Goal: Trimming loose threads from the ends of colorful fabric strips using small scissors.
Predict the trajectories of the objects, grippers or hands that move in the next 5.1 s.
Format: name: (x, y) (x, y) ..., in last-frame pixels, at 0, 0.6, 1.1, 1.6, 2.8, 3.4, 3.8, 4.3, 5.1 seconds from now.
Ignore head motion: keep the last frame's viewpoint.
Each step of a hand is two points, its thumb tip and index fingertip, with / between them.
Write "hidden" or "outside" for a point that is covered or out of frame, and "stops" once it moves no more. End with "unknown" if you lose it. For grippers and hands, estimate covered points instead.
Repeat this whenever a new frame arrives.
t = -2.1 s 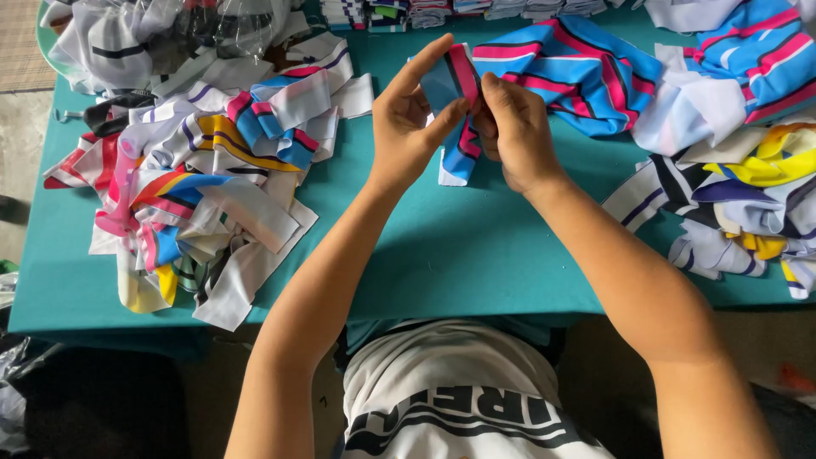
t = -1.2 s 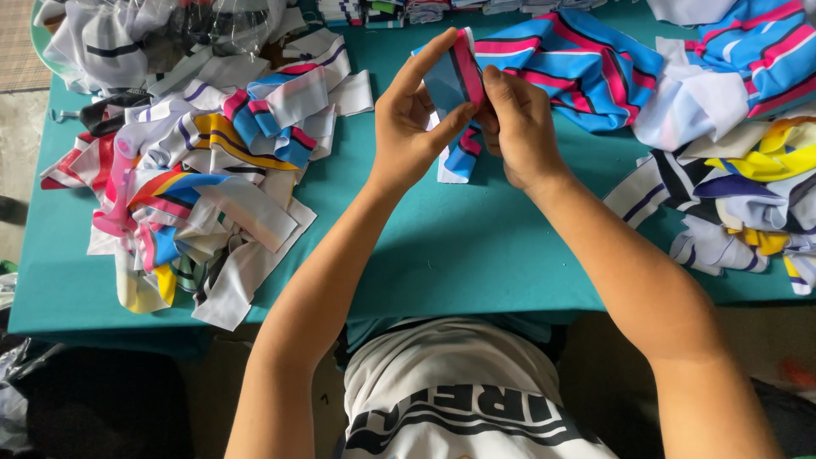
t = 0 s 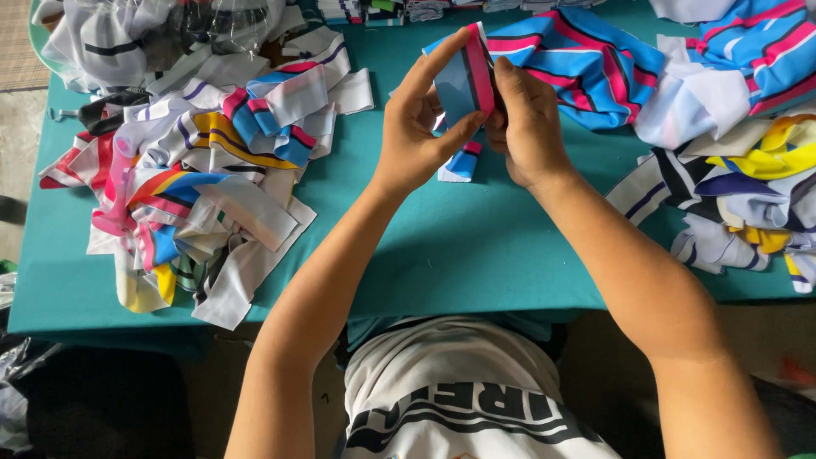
blue and pink striped fabric strip: (465, 79) (469, 79) (471, 76) (477, 85) (464, 83) (471, 111) (480, 115) (472, 142) (454, 131)
small thread snips: (496, 89) (498, 87) (500, 82) (505, 82) (539, 36) (499, 85) (518, 75) (483, 79) (479, 94)
left hand: (484, 112)/(463, 36) (487, 116)/(465, 40) (485, 120)/(464, 41) (496, 121)/(478, 47) (492, 125)/(459, 27) (448, 88)/(435, 25) (419, 68)/(436, 63) (445, 92)/(451, 120) (440, 93)/(424, 88)
right hand: (500, 63)/(493, 109) (502, 62)/(493, 105) (507, 60)/(500, 106) (511, 57)/(504, 100) (517, 45)/(508, 57) (476, 116)/(494, 112) (505, 116)/(525, 109) (463, 109)/(474, 115) (453, 108)/(462, 115)

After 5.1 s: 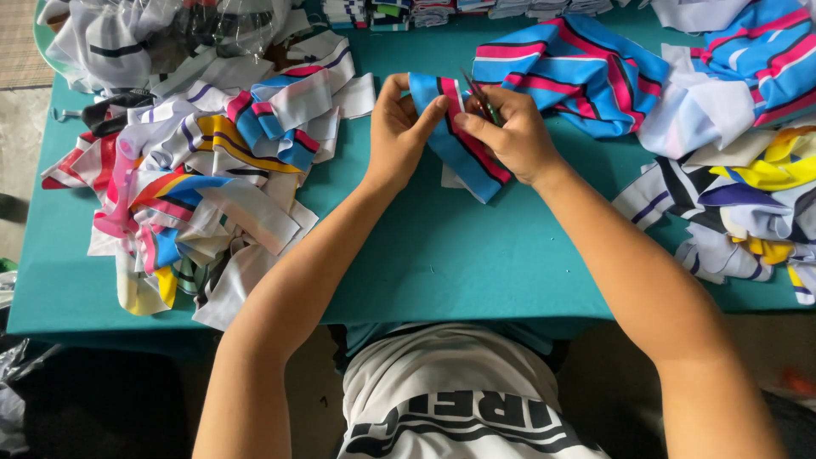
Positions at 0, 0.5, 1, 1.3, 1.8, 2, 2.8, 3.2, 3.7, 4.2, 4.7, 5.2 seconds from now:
blue and pink striped fabric strip: (456, 138) (458, 142) (454, 136) (455, 135) (452, 130) (446, 128) (446, 119) (445, 115) (443, 108) (443, 107) (443, 102) (447, 100)
small thread snips: (482, 101) (483, 96) (507, 82) (601, 35) (508, 103) (483, 121) (470, 109) (469, 109) (469, 108) (471, 107) (472, 107) (477, 110)
thin white fabric trimming: (459, 99) (457, 107) (466, 113) (513, 79) (547, 82) (558, 83) stops
left hand: (443, 100)/(427, 94) (448, 105)/(442, 67) (439, 102)/(424, 56) (430, 99)/(418, 55) (442, 109)/(420, 50) (441, 106)/(410, 42) (446, 109)/(414, 46) (449, 111)/(415, 45) (448, 108)/(408, 40) (449, 114)/(414, 43) (457, 119)/(421, 47) (462, 123)/(429, 50)
right hand: (456, 115)/(465, 122) (459, 117)/(461, 118) (479, 116)/(477, 117) (555, 57)/(558, 51) (525, 57)/(508, 83) (486, 99)/(472, 128) (475, 102)/(473, 135) (473, 107)/(483, 138) (475, 106)/(474, 137) (476, 106)/(483, 138) stops

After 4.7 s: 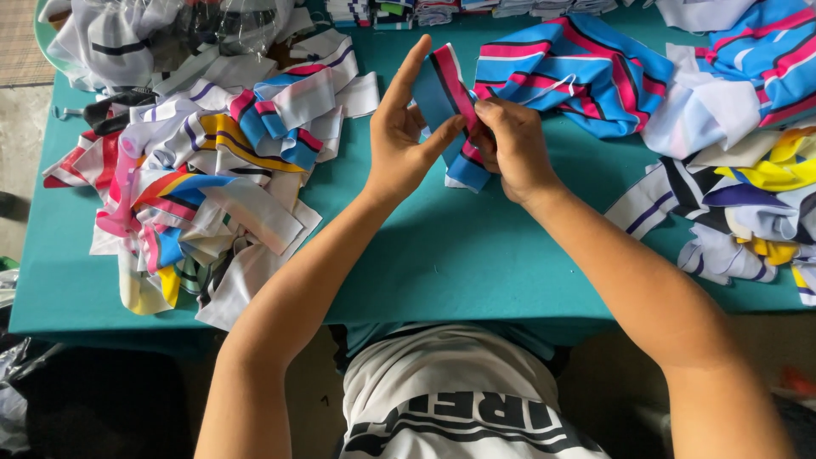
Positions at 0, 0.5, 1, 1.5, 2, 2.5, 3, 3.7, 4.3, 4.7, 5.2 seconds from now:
blue and pink striped fabric strip: (446, 102) (451, 100) (453, 99) (453, 99) (454, 98) (458, 103) (461, 106) (464, 108) stops
small thread snips: (476, 107) (480, 110) (483, 111) (486, 115) (490, 119) (490, 116) (491, 119) (495, 119) (501, 122) stops
left hand: (460, 119)/(425, 47) (465, 123)/(433, 49) (469, 129)/(438, 52) (469, 127)/(437, 51) (470, 130)/(437, 51) (475, 132)/(445, 55) (477, 135)/(447, 56) (481, 138)/(450, 57) (486, 144)/(460, 62) stops
right hand: (481, 105)/(482, 134) (483, 105)/(484, 134) (485, 104)/(489, 133) (486, 103)/(486, 129) (486, 103)/(490, 135) (488, 103)/(489, 133) (489, 101)/(498, 133) (493, 97)/(501, 131) (498, 94)/(496, 120) (495, 94)/(489, 120) (497, 96)/(500, 126)

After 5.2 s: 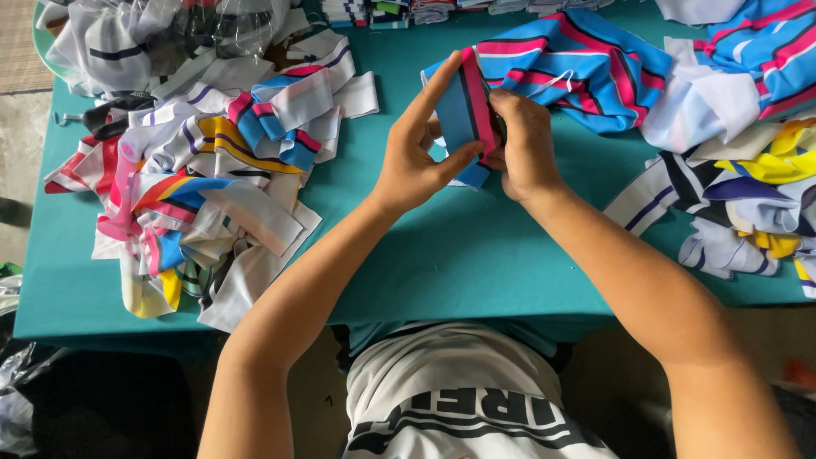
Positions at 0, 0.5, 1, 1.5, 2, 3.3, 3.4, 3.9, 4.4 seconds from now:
blue and pink striped fabric strip: (465, 106) (466, 105) (468, 105) (467, 105) (463, 104) (455, 99) (464, 103) (467, 134) (468, 115)
small thread snips: (497, 117) (498, 117) (500, 116) (501, 109) (546, 69) (513, 80) (495, 89) (488, 100) (499, 86)
left hand: (484, 142)/(455, 60) (485, 142)/(453, 59) (487, 145)/(459, 60) (486, 147)/(455, 60) (481, 146)/(453, 50) (450, 116)/(429, 39) (461, 122)/(449, 47) (451, 103)/(444, 56) (479, 136)/(461, 62)
right hand: (493, 94)/(496, 124) (495, 93)/(497, 123) (498, 89)/(489, 113) (499, 84)/(495, 118) (518, 60)/(505, 75) (492, 89)/(482, 90) (463, 106)/(482, 120) (466, 123)/(476, 132) (470, 106)/(466, 93)

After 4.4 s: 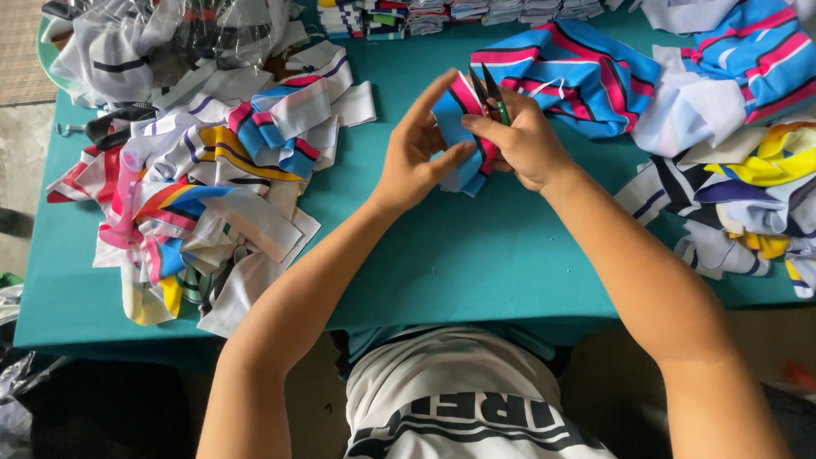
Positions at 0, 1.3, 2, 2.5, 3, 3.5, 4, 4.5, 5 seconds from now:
blue and pink striped fabric strip: (462, 125) (447, 127) (437, 112) (440, 110) (440, 108) (444, 108) stops
small thread snips: (491, 97) hidden (472, 126) (472, 118) (472, 117) (475, 118) (474, 115) stops
left hand: (472, 146)/(454, 75) (449, 120)/(445, 84) (447, 120)/(432, 64) (456, 124)/(437, 66) (454, 124)/(436, 65) (463, 130)/(446, 67) stops
right hand: (463, 116)/(459, 104) (500, 79)/(480, 105) (473, 105)/(483, 148) (473, 103)/(483, 142) (473, 103)/(489, 140) (476, 102)/(488, 139) (476, 103)/(488, 141) (478, 101)/(488, 138) (478, 102)/(482, 136)

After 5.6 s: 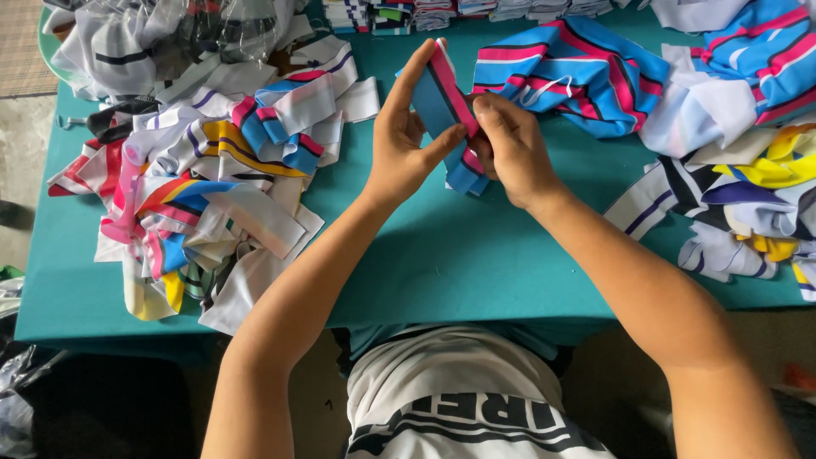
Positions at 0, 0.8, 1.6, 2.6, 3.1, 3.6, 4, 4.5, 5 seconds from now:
blue and pink striped fabric strip: (442, 102) (461, 108) (462, 109) (463, 109) (469, 114) (474, 114) (473, 111) (471, 110) (458, 95)
small thread snips: (473, 110) (486, 111) (486, 108) (489, 108) (493, 106) (495, 104) (495, 101) (495, 101) (491, 90)
left hand: (465, 125)/(432, 47) (478, 139)/(452, 60) (481, 139)/(453, 59) (481, 142)/(454, 60) (488, 143)/(464, 62) (493, 149)/(468, 64) (490, 151)/(462, 66) (486, 149)/(461, 65) (482, 137)/(447, 49)
right hand: (480, 103)/(483, 133) (489, 94)/(495, 134) (490, 95)/(501, 136) (493, 92)/(491, 131) (498, 92)/(487, 123) (501, 87)/(493, 123) (504, 87)/(485, 112) (501, 87)/(487, 120) (506, 77)/(482, 117)

